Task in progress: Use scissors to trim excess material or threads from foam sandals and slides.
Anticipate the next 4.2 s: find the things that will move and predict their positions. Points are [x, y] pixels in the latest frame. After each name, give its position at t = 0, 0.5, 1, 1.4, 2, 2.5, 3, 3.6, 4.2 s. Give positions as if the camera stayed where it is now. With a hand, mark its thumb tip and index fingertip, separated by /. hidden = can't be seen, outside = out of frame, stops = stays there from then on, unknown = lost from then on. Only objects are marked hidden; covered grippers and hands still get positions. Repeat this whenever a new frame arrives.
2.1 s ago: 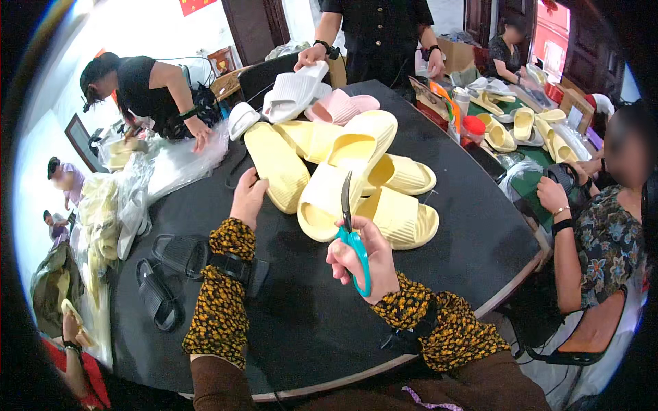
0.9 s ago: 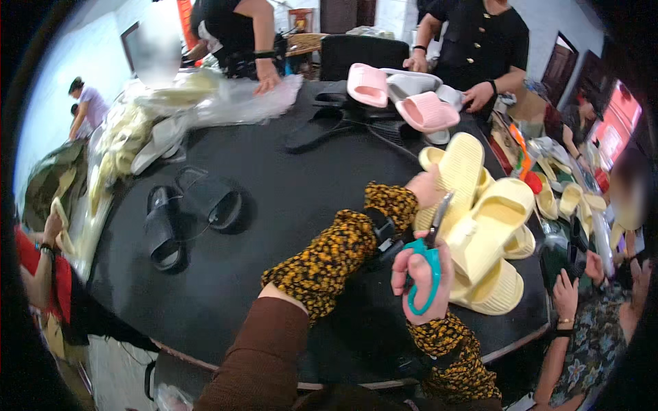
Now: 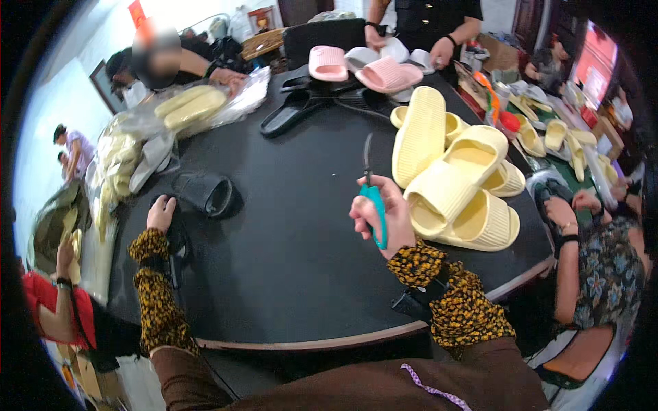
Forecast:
teal-handled scissors: [370, 192] [365, 192] [377, 186] [371, 187] [351, 212] [347, 215] stops
pair of black slides: [190, 206] [264, 200] [317, 229] [310, 193] [275, 177] [273, 176] [283, 174] stops
left hand: [175, 197]/[169, 196] [249, 176]/[253, 178] [299, 213]/[308, 201] [278, 186]/[281, 170] [259, 191]/[253, 173] [262, 184]/[250, 166] [271, 190]/[258, 165] [273, 198]/[262, 168] [273, 200]/[262, 169]
right hand: [356, 200]/[363, 182] [352, 205]/[358, 185] [363, 194]/[370, 170] [357, 192]/[368, 171] [338, 230]/[346, 200] [341, 233]/[351, 209] [341, 229]/[349, 207] stops

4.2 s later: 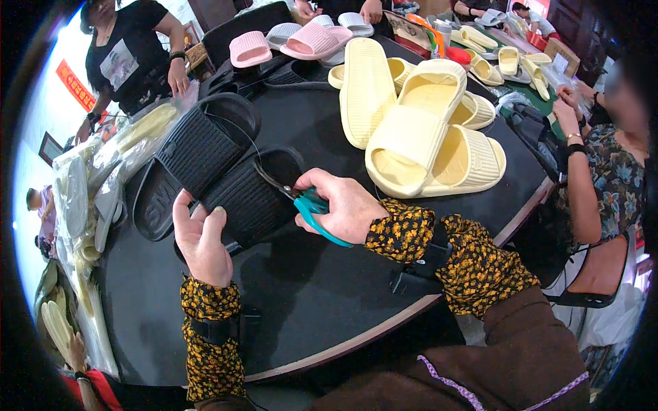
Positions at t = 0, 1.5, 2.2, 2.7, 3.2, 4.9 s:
teal-handled scissors: [300, 198] [307, 170] [310, 170] [314, 165] [314, 164] [301, 179]
pair of black slides: [219, 173] [232, 167] [236, 169] stops
left hand: [218, 211]/[198, 181] [237, 223]/[217, 183] [239, 223]/[216, 181] [241, 226]/[221, 182] [239, 227]/[221, 183] [233, 191]/[217, 162]
right hand: [298, 220]/[301, 190] [303, 193]/[310, 159] [301, 191]/[311, 159] [304, 189]/[317, 150] [303, 186]/[315, 153] [295, 198]/[303, 166]

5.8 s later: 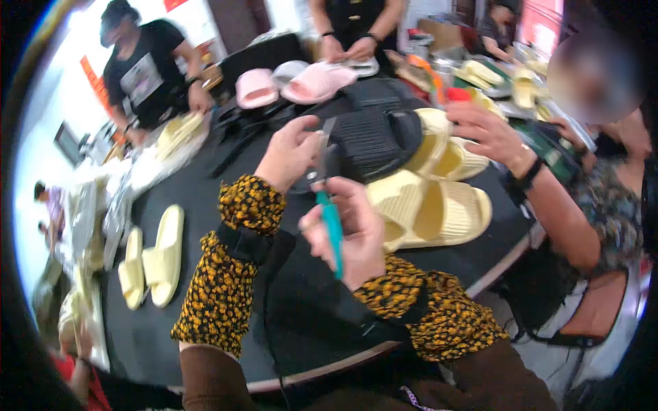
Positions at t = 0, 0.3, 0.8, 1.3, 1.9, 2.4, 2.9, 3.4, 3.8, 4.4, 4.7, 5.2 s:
teal-handled scissors: [324, 200] [324, 209] [325, 210] [315, 219] [308, 219] [294, 231] [271, 288] [271, 289] [274, 274] [279, 267] [282, 253] [278, 252]
pair of black slides: [365, 128] [349, 154] stops
pair of yellow slides: [151, 262] [151, 262] [151, 262] [151, 272] [248, 273] [252, 261] stops
left hand: [318, 133]/[313, 122] [177, 196]/[171, 187] [142, 263]/[128, 245] [152, 256]/[152, 256] [234, 230]/[242, 239] [198, 242]/[207, 244] [195, 241]/[207, 238] [202, 251]/[214, 255] [199, 251]/[210, 255] [205, 235]/[205, 236] [225, 214]/[220, 184] [264, 220]/[266, 216]
right hand: [302, 225]/[319, 184] [303, 229]/[316, 192] [306, 233]/[318, 200] [295, 240]/[308, 205] [290, 239]/[299, 207] [283, 252]/[287, 224] [270, 305]/[266, 299] [268, 302]/[269, 303] [272, 286]/[276, 290] [277, 280]/[279, 282] [275, 268]/[273, 265] [271, 268]/[268, 264]

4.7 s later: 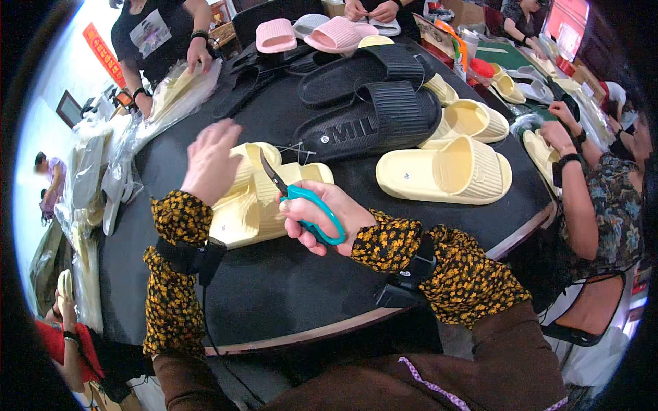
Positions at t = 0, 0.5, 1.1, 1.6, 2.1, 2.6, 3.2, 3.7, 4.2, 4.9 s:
teal-handled scissors: [291, 193] [287, 192] [285, 188] [299, 185] [294, 192] [294, 196] [293, 199] [297, 197] [298, 193] [308, 169]
left hand: [232, 157]/[229, 126] [272, 166]/[275, 162] [123, 165]/[135, 166] [173, 365]/[178, 367] [127, 362]/[118, 348] unknown
right hand: [282, 208]/[281, 207] [278, 208]/[274, 205] [280, 203]/[274, 196] [291, 200]/[286, 194] [297, 207]/[290, 200] [287, 212]/[281, 205] [286, 216]/[283, 209] [291, 213]/[287, 205] [294, 208]/[289, 199] [299, 183]/[298, 171]

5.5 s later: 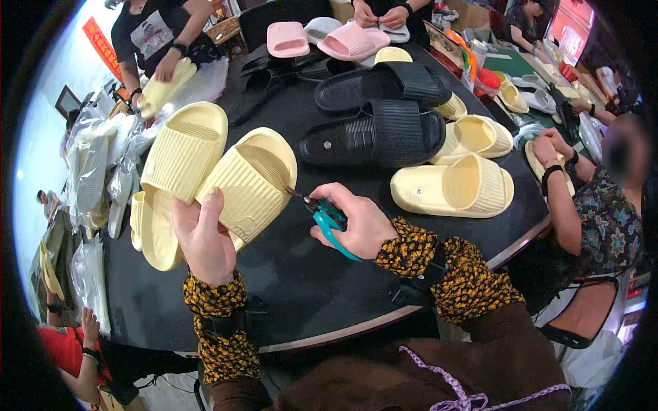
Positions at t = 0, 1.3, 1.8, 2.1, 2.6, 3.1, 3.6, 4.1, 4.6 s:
teal-handled scissors: [317, 209] [316, 210] [319, 200] [318, 200] [321, 195] [326, 192] [345, 171] [368, 148] [398, 136]
pair of yellow slides: [211, 183] [234, 184] [241, 184] [247, 185] [257, 186] [260, 188] [260, 194] [283, 210] [297, 230]
left hand: [213, 191]/[198, 164] [246, 208]/[219, 172] [255, 213]/[233, 176] [264, 217]/[248, 180] [272, 223]/[261, 184] [279, 226]/[270, 188] [262, 234]/[264, 193] [250, 276]/[251, 243] [261, 308]/[264, 286]
right hand: [315, 232]/[316, 196] [314, 229]/[318, 198] [314, 221]/[322, 187] [318, 221]/[324, 188] [316, 216]/[322, 185] [318, 210]/[326, 181] [327, 186]/[344, 155] [352, 163]/[365, 134] [387, 151]/[386, 123]

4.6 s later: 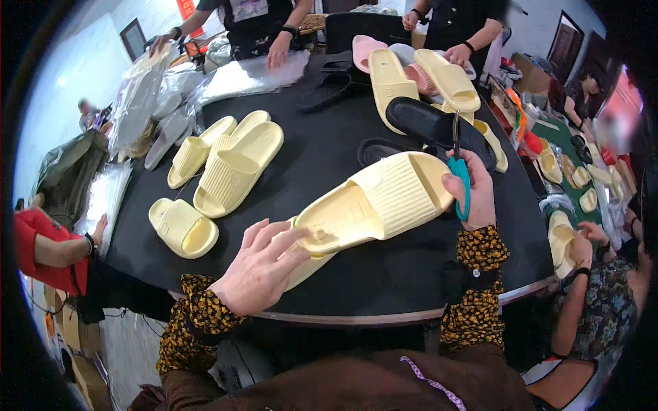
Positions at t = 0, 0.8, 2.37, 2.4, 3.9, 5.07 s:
teal-handled scissors: [458, 166] [413, 180] [417, 188] [415, 188] [399, 198] [390, 198]
pair of yellow slides: [365, 211] [354, 238] [425, 55] [425, 55] [425, 55] hidden
pair of yellow slides: [239, 164] [239, 164] [239, 164] [261, 148] [242, 190] [324, 213]
left hand: [289, 279]/[303, 257] [274, 302]/[267, 248] [287, 115]/[277, 102] [265, 120]/[257, 108] [219, 169]/[219, 167] [320, 204]/[321, 189]
right hand: [446, 176]/[450, 153] [406, 198]/[403, 178] [406, 199]/[408, 180] [404, 200]/[405, 181] [389, 207]/[392, 190] [383, 206]/[387, 187]

